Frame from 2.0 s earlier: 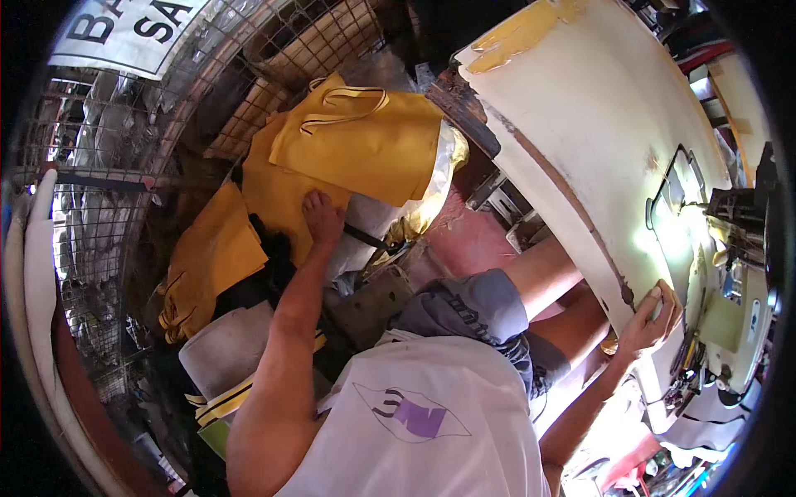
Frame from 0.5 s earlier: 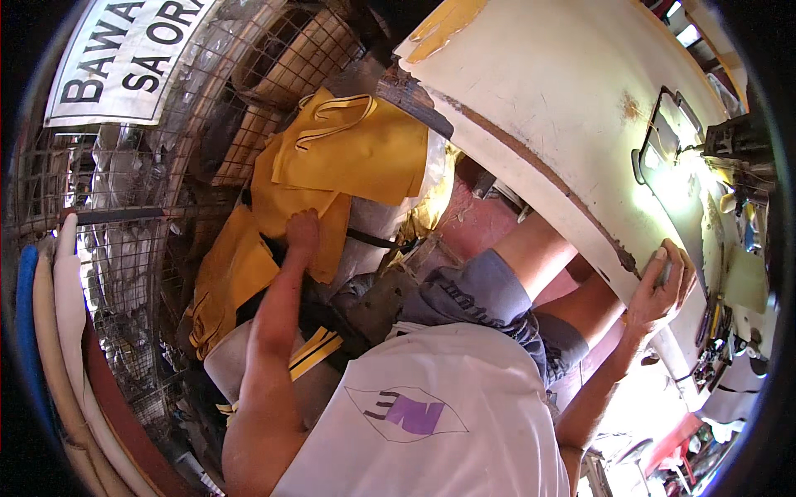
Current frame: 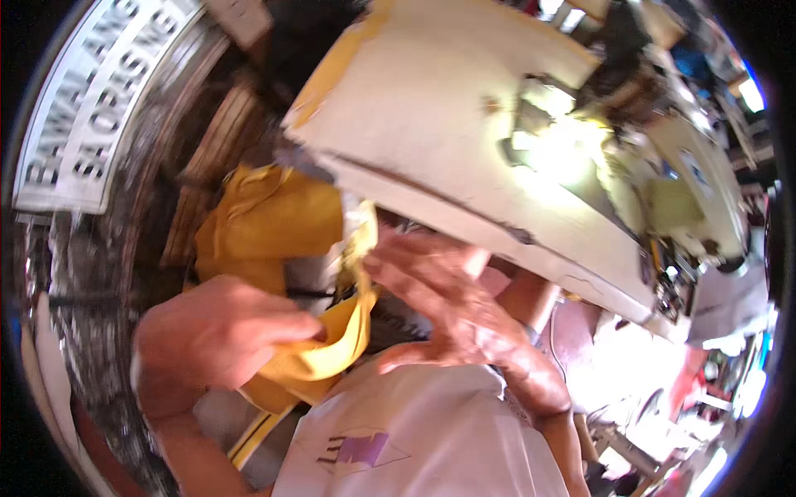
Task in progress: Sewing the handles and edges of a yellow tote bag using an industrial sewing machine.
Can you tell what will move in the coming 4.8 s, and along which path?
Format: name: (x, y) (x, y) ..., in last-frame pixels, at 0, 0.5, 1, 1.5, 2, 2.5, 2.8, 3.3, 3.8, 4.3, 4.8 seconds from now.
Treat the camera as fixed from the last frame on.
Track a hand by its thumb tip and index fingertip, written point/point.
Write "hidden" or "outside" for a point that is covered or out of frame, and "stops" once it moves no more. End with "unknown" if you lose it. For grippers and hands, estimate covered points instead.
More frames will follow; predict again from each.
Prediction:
yellow fabric panel: (311, 354) (309, 74) (376, 173) (383, 205) (438, 166) (451, 215) (444, 218) (464, 192) (460, 166) (453, 162) (459, 156)
left hand: (253, 337)/(285, 332) (46, 148)/(80, 67) (276, 182)/(305, 162) (263, 136)/(274, 117) (278, 241)/(290, 223) (540, 135)/(550, 113) (537, 186)/(541, 141) (507, 96)/(499, 62) (413, 85)/(413, 51) (463, 121)/(467, 93) (356, 41)/(333, 24)
right hand: (402, 340)/(402, 250) (577, 300)/(610, 288) (471, 284)/(457, 278) (435, 263)/(438, 249) (556, 200)/(556, 202) (554, 195)/(561, 199) (558, 199)/(568, 202) (586, 153)/(590, 146) (561, 210)/(577, 183) (561, 203)/(574, 175) (568, 200)/(576, 178)

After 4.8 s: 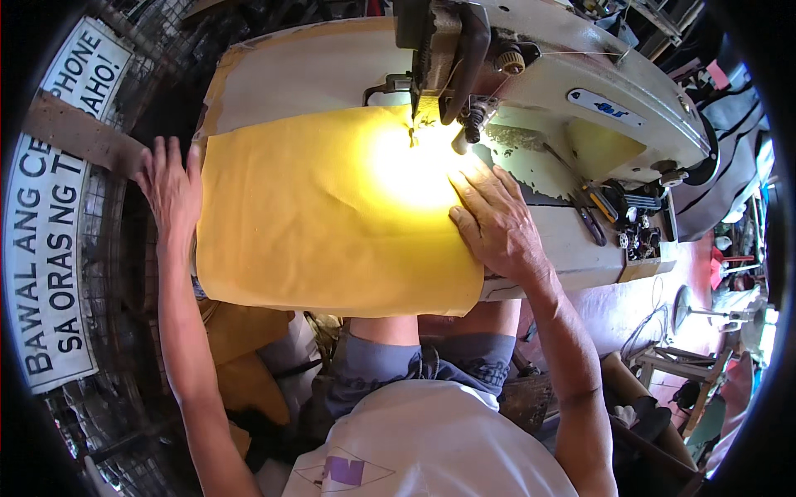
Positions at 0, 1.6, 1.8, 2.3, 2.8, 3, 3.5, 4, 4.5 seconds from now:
yellow strap with black stripe: hidden hidden hidden outside outside outside (304, 480) (321, 454) (458, 271)
left hand: (197, 155)/(177, 145) (213, 196)/(197, 169) (163, 228)/(158, 206) (261, 447)/(255, 446) (324, 486)/(310, 478) (315, 486)/(309, 479) (313, 480)/(303, 473) (337, 461)/(329, 446) (260, 272)/(267, 263)
right hand: (460, 210)/(462, 178) (488, 173)/(485, 152) (500, 173)/(498, 155) (516, 162)/(507, 144) (513, 157)/(503, 141) (515, 156)/(505, 141) (514, 152)/(506, 137) (377, 432)/(362, 407) (666, 287)/(665, 272)

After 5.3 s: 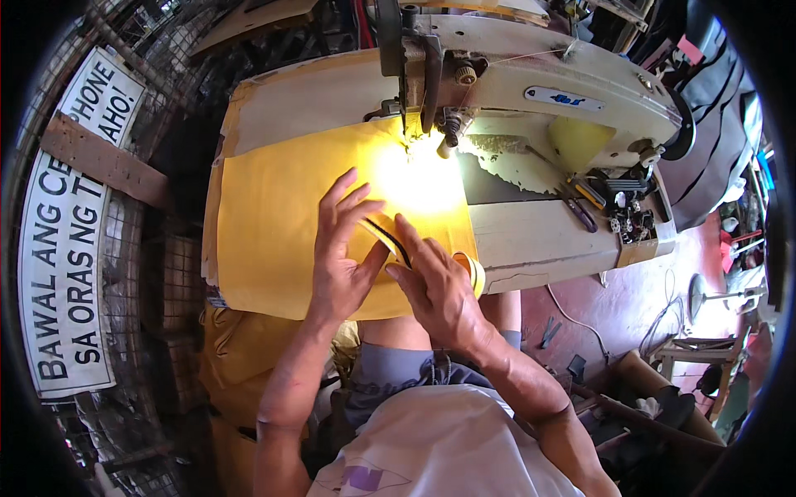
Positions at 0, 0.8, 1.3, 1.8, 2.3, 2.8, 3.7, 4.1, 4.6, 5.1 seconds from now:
yellow fabric panel: (336, 217) (336, 217) (336, 217) (336, 217) (336, 217) (336, 217) (349, 224) (346, 221) (345, 220) (354, 219)
yellow strap with black stripe: (463, 265) (406, 288) (405, 296) (414, 279) (435, 322) (463, 325) (461, 212) (450, 202) (432, 195) (462, 208)
left hand: (389, 246)/(396, 217) (362, 305)/(357, 266) (361, 306)/(365, 279) (375, 283)/(375, 271) (396, 283)/(398, 273) (415, 291)/(413, 260) (379, 191)/(380, 177) (383, 196)/(383, 180) (384, 196)/(385, 178) (400, 214)/(405, 191)
right hand: (392, 275)/(407, 215) (391, 326)/(390, 273) (388, 322)/(396, 287) (412, 293)/(412, 280) (417, 289)/(416, 284) (438, 277)/(435, 273) (431, 179)/(431, 175) (432, 181)/(431, 179) (415, 178)/(416, 174) (442, 186)/(435, 171)

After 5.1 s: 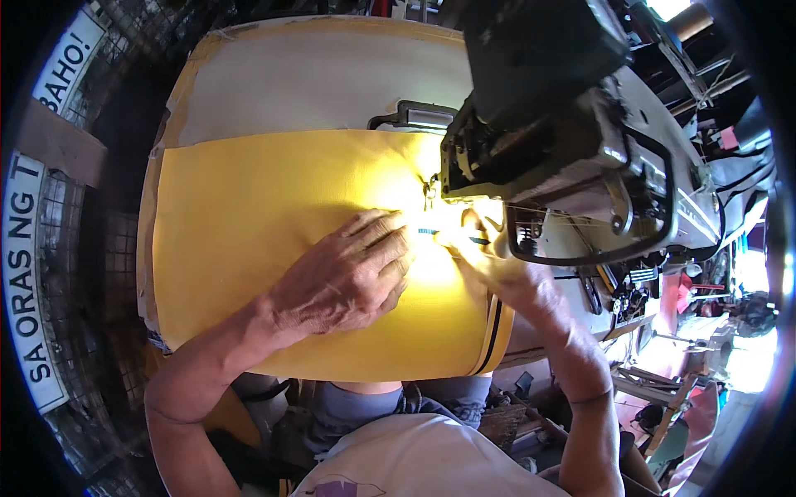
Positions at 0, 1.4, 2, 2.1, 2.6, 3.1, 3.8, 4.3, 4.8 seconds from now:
yellow strap with black stripe: (498, 317) (498, 319) (498, 313) (497, 314) (497, 305) (500, 295) stops
left hand: (400, 279)/(413, 248) (397, 284)/(409, 249) (390, 263)/(412, 227) (390, 261)/(413, 226) (393, 256)/(419, 221) (390, 259)/(415, 220) (389, 247)/(413, 214) (390, 249)/(415, 221) (386, 249)/(410, 222)
right hand: (457, 243)/(454, 222) (470, 254)/(465, 238) (473, 246)/(480, 242) (472, 245)/(479, 240) (471, 240)/(479, 240) (461, 212)/(464, 200) (518, 237)/(515, 207) unknown

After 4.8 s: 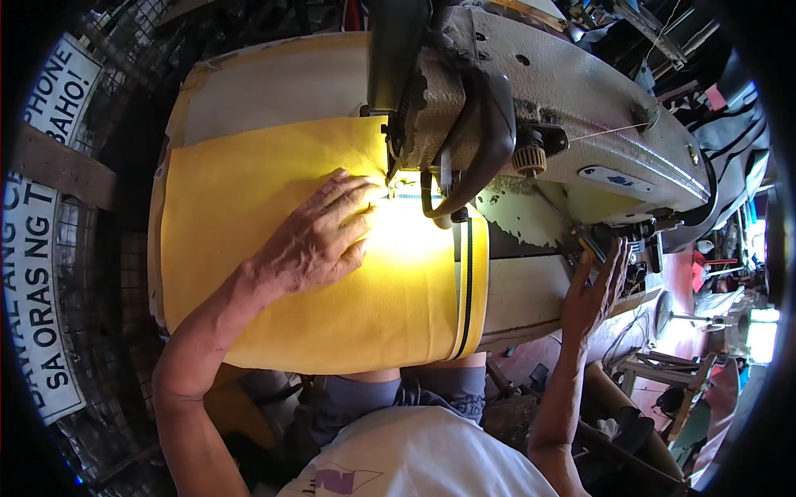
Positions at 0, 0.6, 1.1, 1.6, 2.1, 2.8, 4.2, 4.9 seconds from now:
yellow fabric panel: (315, 246) (318, 243) (323, 246) (319, 242) (321, 240) (316, 236) (313, 256) (420, 290)
yellow strap with black stripe: (470, 271) (467, 309) (474, 307) (474, 305) (480, 288) (474, 270) (460, 280) (507, 219)
left hand: (357, 239)/(376, 212) (363, 242)/(378, 211) (352, 231)/(376, 201) (357, 238)/(380, 211) (360, 229)/(377, 196) (354, 224)/(378, 190) (360, 215)/(378, 184) (378, 248)/(354, 189)
right hand: (593, 256)/(622, 238) (417, 246)/(408, 215) (426, 247)/(415, 215) (426, 248)/(421, 229) (441, 245)/(446, 238) (698, 144)/(696, 127) (403, 395)/(407, 358) (532, 246)/(557, 196)

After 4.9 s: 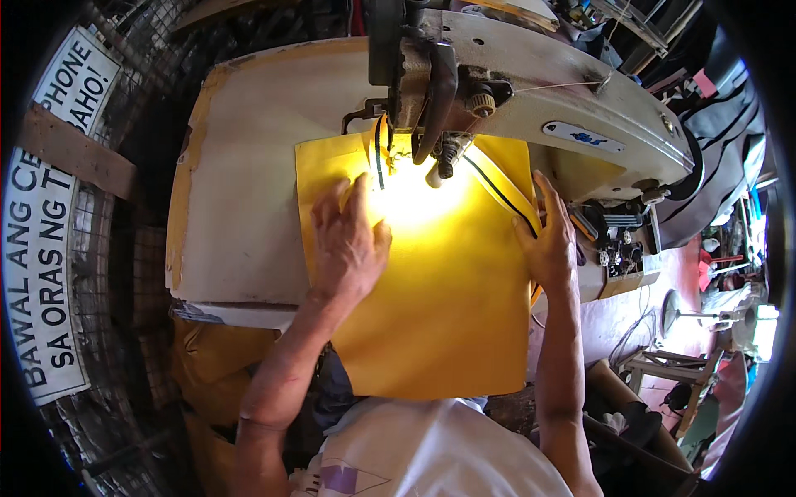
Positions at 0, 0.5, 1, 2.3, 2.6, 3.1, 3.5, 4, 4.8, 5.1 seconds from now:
yellow fabric panel: (420, 261) (413, 252) (409, 245) (413, 231) (411, 233) (408, 240) (411, 244) (432, 229) (445, 190) (437, 186)
yellow strap with black stripe: (500, 196) (500, 206) (500, 205) (506, 208) (506, 211) (503, 204) (504, 201) (385, 115) (350, 130) (349, 128)
left hand: (382, 223)/(360, 168) (374, 221)/(352, 157) (374, 222)/(361, 162) (371, 211)/(380, 168) (375, 208)/(381, 164) (358, 187)/(348, 131) (386, 117)/(400, 90) (373, 138)/(369, 124) (387, 220)/(378, 164) (380, 221)/(370, 162)
right hand: (525, 223)/(545, 175) (444, 229)/(442, 198) (409, 219)/(404, 189) (696, 114)/(696, 103) (684, 197)/(691, 186) (695, 193)/(695, 184) (483, 362)/(489, 331) (556, 273)/(571, 233) (450, 238)/(451, 201) (435, 255)/(448, 210)

